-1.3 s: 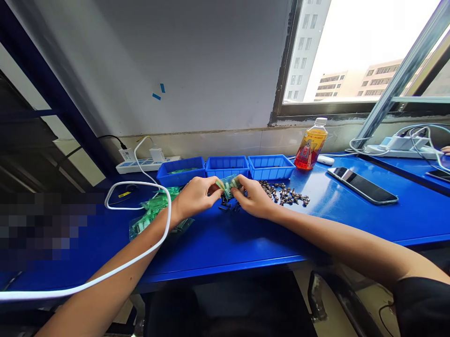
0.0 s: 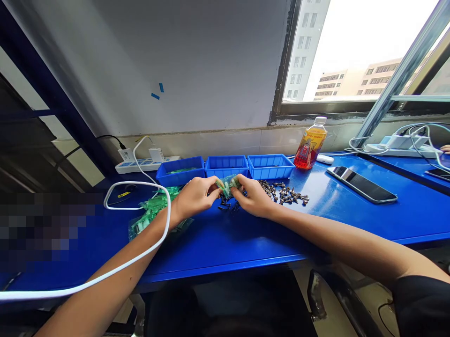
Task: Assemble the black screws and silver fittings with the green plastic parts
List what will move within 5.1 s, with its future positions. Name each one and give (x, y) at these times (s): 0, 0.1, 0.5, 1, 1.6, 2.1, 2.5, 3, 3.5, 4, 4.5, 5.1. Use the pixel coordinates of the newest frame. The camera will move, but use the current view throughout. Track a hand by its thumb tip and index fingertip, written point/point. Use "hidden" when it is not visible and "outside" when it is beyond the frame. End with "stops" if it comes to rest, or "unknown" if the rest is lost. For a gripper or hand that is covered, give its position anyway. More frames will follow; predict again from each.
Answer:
right hand: (232, 189)/(239, 191) (232, 189)/(239, 191) (232, 188)/(239, 192) (232, 188)/(239, 191) (233, 189)/(241, 192) (231, 189)/(240, 192) (229, 192)/(237, 192) (228, 194)/(233, 195) (229, 194)/(235, 195) (228, 195)/(235, 195) (231, 189)/(236, 192) (231, 189)/(230, 192)

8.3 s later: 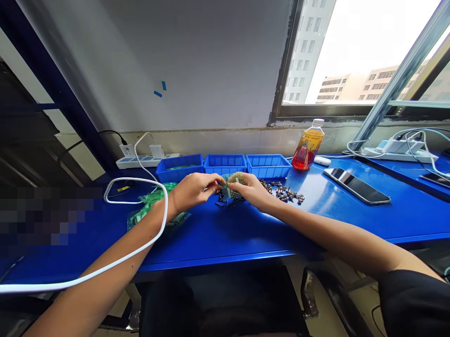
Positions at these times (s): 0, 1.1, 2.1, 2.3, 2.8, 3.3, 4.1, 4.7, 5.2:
right hand: (228, 185)/(228, 188) (227, 190)/(226, 193) (229, 195)/(227, 197) (229, 195)/(227, 198) (228, 198)/(229, 200) (227, 194)/(227, 196) (225, 188)/(226, 188) (229, 187)/(231, 190) (229, 192)/(235, 193)

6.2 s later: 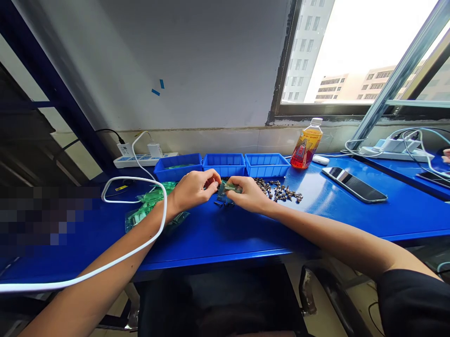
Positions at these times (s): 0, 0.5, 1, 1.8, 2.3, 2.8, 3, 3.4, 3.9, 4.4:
small translucent green plastic bag: (226, 188) (226, 190) (227, 195) (225, 190) (224, 180) (225, 181) (224, 179) (222, 182) stops
left hand: (217, 185)/(218, 187) (217, 187)/(221, 190) (226, 192)/(224, 193) (222, 185)/(224, 183) (225, 173)/(219, 183) (224, 180)/(221, 179) (222, 178)/(219, 177) (225, 184)/(220, 183) stops
right hand: (228, 192)/(233, 195) (227, 191)/(234, 195) (232, 193)/(237, 196) (223, 189)/(224, 189) (230, 178)/(224, 179) (238, 185)/(226, 176) (233, 180)/(230, 170) (227, 182)/(227, 180) (223, 185)/(225, 185) (223, 183)/(233, 184)

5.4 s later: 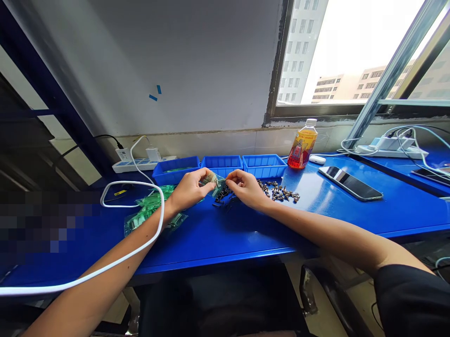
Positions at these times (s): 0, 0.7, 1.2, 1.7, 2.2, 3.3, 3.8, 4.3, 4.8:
small translucent green plastic bag: (217, 184) (217, 183) (216, 184) (220, 186) (221, 185) (219, 191) (219, 192) (218, 196) (209, 183)
left hand: (218, 184)/(215, 184) (217, 183)/(215, 182) (217, 185)/(215, 184) (221, 186)/(220, 183) (222, 185)/(221, 183) (223, 180)/(220, 180) (226, 180)/(222, 181) (221, 185)/(222, 185) (208, 172)/(206, 172)
right hand: (226, 181)/(225, 183) (224, 181)/(221, 183) (223, 183)/(227, 193) (226, 180)/(226, 178) (227, 177)/(225, 176) (222, 182)/(219, 181) (221, 181)/(213, 180) (219, 184)/(213, 184) (221, 183)/(216, 185)

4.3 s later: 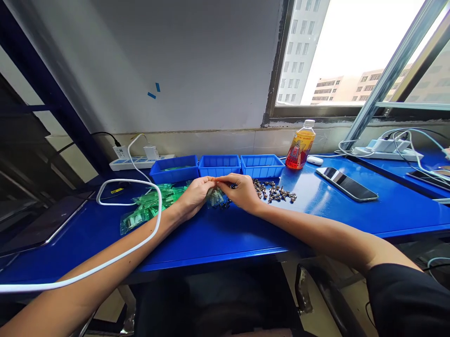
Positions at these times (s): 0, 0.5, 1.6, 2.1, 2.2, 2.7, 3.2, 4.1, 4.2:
small translucent green plastic bag: (216, 195) (207, 182) (218, 186) (218, 184) (219, 185) (219, 188) (220, 191) stops
left hand: (219, 184)/(220, 184) (206, 171)/(204, 171) (219, 177)/(216, 179) (218, 178)/(218, 174) (220, 179)/(220, 176) (223, 177)/(220, 177) (226, 182)/(218, 186) (221, 183)/(219, 187) (221, 183)/(219, 186)
right hand: (217, 183)/(211, 184) (219, 183)/(214, 184) (223, 175)/(224, 173) (222, 177)/(221, 174) (224, 176)/(223, 174) (223, 176)/(223, 177) (223, 177)/(221, 178) stops

